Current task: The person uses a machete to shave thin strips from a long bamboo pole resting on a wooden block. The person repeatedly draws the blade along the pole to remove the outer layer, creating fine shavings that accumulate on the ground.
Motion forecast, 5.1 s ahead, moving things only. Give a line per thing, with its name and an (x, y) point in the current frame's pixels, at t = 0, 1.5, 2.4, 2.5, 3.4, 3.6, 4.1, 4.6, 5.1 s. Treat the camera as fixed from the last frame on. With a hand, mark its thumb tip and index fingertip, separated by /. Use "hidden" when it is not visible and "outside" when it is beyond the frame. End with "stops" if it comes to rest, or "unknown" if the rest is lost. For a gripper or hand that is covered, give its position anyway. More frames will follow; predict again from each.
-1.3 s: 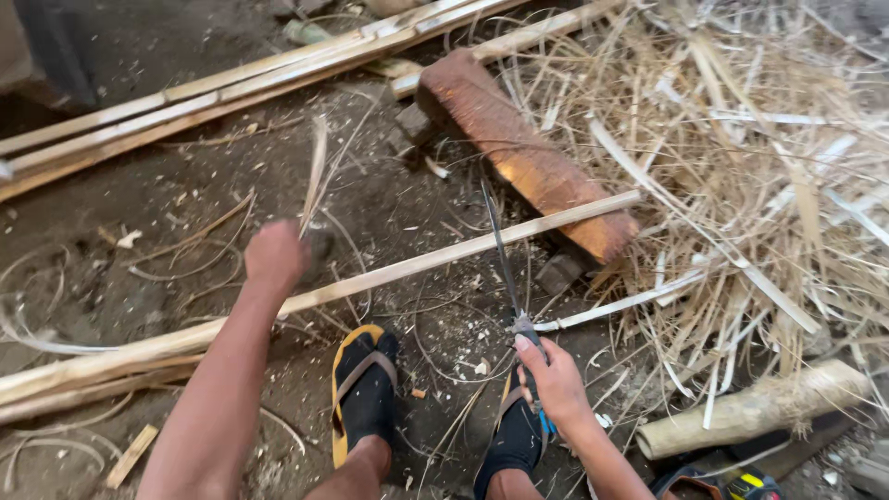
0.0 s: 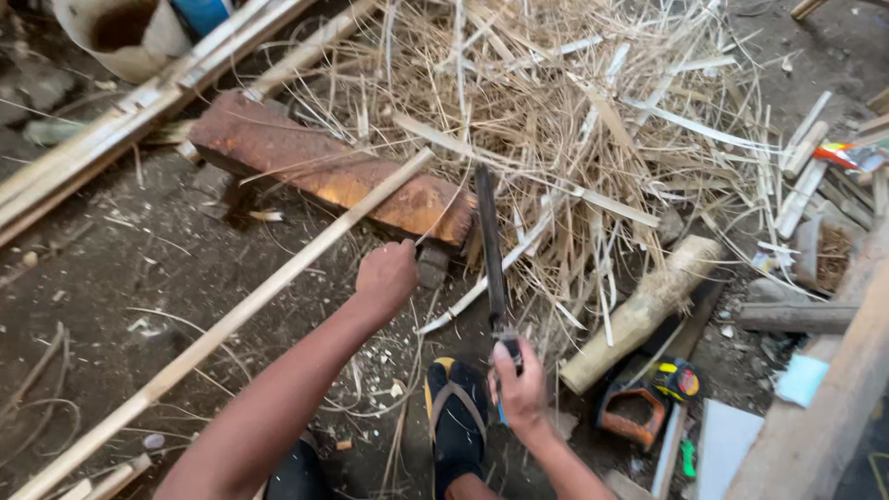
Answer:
machete with blue-tipped handle: (495, 278) (534, 233) (516, 257) (513, 254) (446, 268) (443, 262) (416, 273) (308, 373) (350, 310)
long pale bamboo strip: (222, 329) (269, 278) (380, 251) (380, 232) (422, 237) (399, 234) (373, 241) (388, 208) (380, 217)
left hand: (404, 262)/(401, 258) (270, 284)/(267, 288) (375, 263)/(374, 232) (392, 272)/(379, 236) (313, 372)/(262, 330) (255, 407)/(231, 422) (230, 452)/(193, 424) (259, 392)/(251, 404) (252, 403)/(246, 414)
right hand: (497, 351)/(494, 350) (563, 253)/(566, 268) (511, 297)/(505, 306) (508, 299)/(502, 308) (454, 334)/(478, 308) (452, 331)/(474, 307) (449, 335)/(471, 309) (369, 390)/(402, 373) (378, 366)/(414, 353)

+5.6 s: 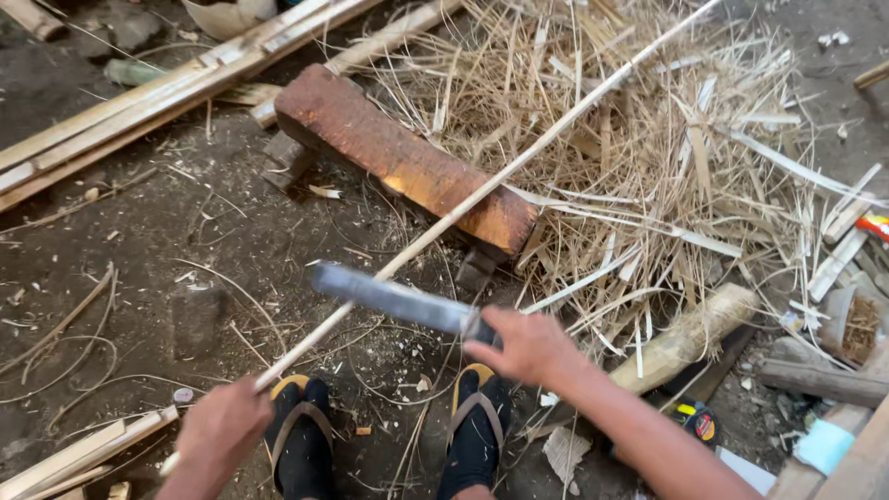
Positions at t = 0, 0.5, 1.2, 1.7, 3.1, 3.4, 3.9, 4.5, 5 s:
machete with blue-tipped handle: (414, 306) (548, 182) (390, 301) (397, 290) (503, 221) (394, 301) (419, 275) (438, 250) (367, 328)
long pale bamboo strip: (458, 212) (462, 206) (486, 185) (470, 186) (529, 169) (517, 182) (499, 195) (456, 209) (511, 189)
left hand: (262, 394)/(249, 406) (227, 409)/(218, 417) (313, 338)/(300, 349) (284, 359)/(269, 374) (309, 311)/(288, 325) (304, 321)/(300, 318) (297, 330)/(283, 344) (227, 358)/(209, 385) (300, 313)/(289, 319)
right hand: (491, 313)/(513, 310) (560, 241)/(576, 246) (431, 348)/(451, 336) (456, 326)/(473, 317) (514, 285)/(527, 292) (439, 342)/(465, 336) (447, 339)/(470, 332) (495, 293)/(510, 282) (433, 341)/(459, 328)

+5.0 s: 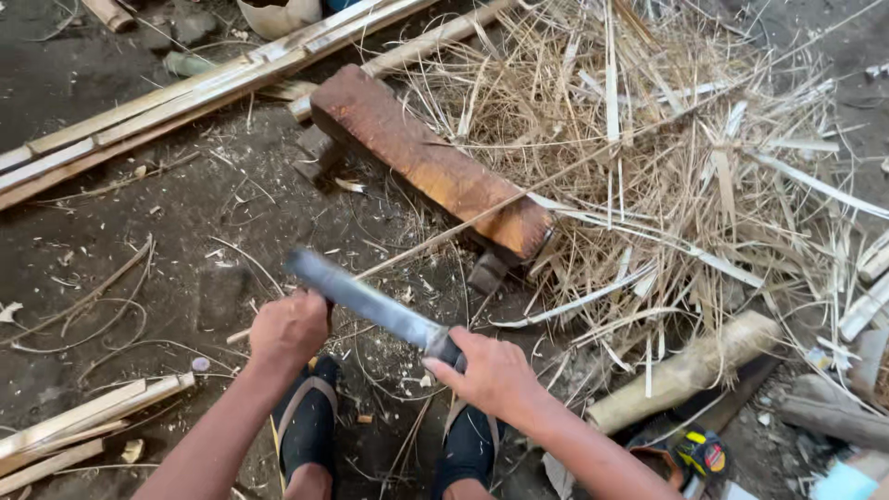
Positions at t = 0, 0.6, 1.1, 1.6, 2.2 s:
machete with blue-tipped handle: (383, 311) (531, 217) (558, 190) (478, 236) (539, 194)
long pale bamboo strip: (535, 187) (493, 202) (458, 214) (473, 209) (477, 205)
left hand: (320, 292)/(310, 297) (273, 320)/(254, 334) (243, 334)/(214, 354) (427, 247)/(422, 256) (323, 312)/(303, 339)
right hand: (446, 329)/(472, 320) (519, 278)/(534, 288) (571, 236)/(590, 248) (523, 270)/(540, 264) (547, 249)/(569, 259)

